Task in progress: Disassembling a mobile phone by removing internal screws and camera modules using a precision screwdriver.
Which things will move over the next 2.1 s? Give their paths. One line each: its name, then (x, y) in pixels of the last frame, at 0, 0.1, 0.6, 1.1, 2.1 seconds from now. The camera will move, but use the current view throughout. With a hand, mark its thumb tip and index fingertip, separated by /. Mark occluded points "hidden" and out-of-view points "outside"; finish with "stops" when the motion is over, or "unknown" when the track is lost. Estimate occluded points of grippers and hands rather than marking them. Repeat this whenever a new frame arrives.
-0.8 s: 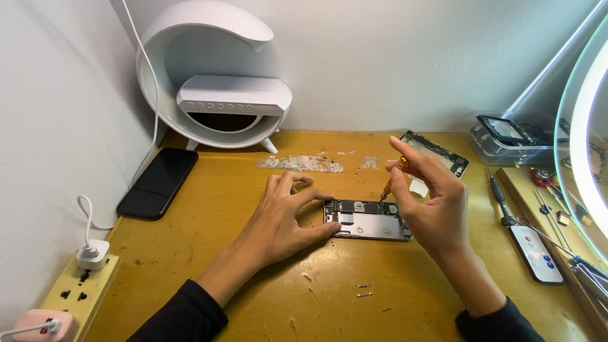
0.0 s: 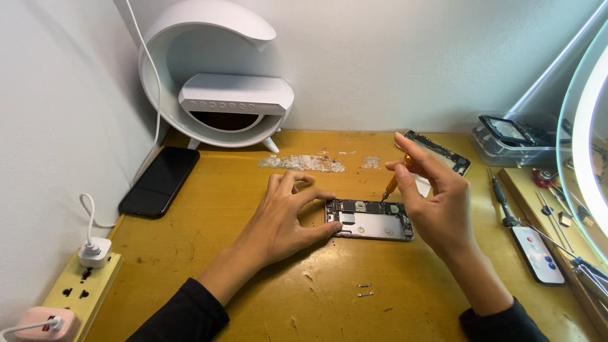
orange precision screwdriver: (395, 179) (394, 180) (400, 174) (371, 188) (369, 188)
left hand: (338, 229)/(334, 198) (338, 229)/(333, 197) (338, 229)/(332, 198) (339, 228)/(327, 187) (339, 226)/(332, 195)
right hand: (398, 169)/(397, 135) (393, 169)/(394, 139) (389, 178)/(407, 131) (352, 192)/(370, 189) (355, 190)/(369, 191)

